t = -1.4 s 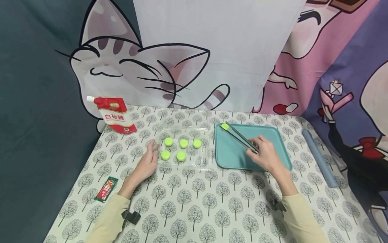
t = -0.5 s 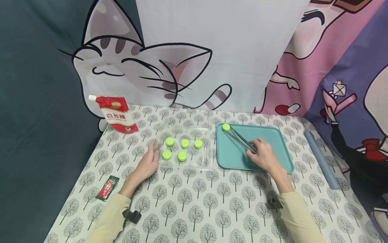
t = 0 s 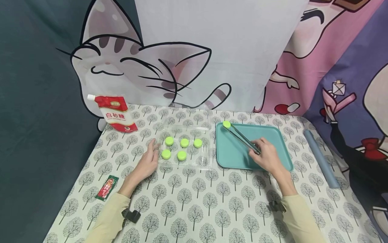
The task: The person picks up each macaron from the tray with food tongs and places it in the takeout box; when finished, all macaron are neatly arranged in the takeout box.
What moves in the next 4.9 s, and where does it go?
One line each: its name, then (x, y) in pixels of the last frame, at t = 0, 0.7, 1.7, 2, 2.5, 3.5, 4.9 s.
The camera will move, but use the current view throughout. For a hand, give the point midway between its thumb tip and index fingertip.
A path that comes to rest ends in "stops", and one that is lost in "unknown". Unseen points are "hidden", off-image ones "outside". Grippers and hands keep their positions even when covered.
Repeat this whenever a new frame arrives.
green macaron: (227, 124) (220, 123) (202, 141) (198, 147) (195, 153) (196, 156) (196, 156)
metal food tongs: (244, 139) (242, 140) (228, 152) (224, 155) (219, 156) (221, 154) (285, 146)
right hand: (251, 147) (251, 149) (238, 158) (234, 161) (229, 160) (233, 159) (294, 156)

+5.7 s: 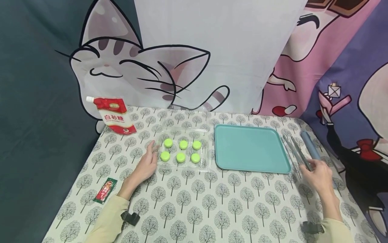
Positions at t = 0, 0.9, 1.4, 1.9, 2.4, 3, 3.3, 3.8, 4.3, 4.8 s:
metal food tongs: (298, 153) (297, 161) (298, 165) stops
right hand: (307, 164) (303, 166) (292, 139) (253, 123) (221, 121) (210, 118) (212, 108) (217, 103) (216, 134) (211, 164)

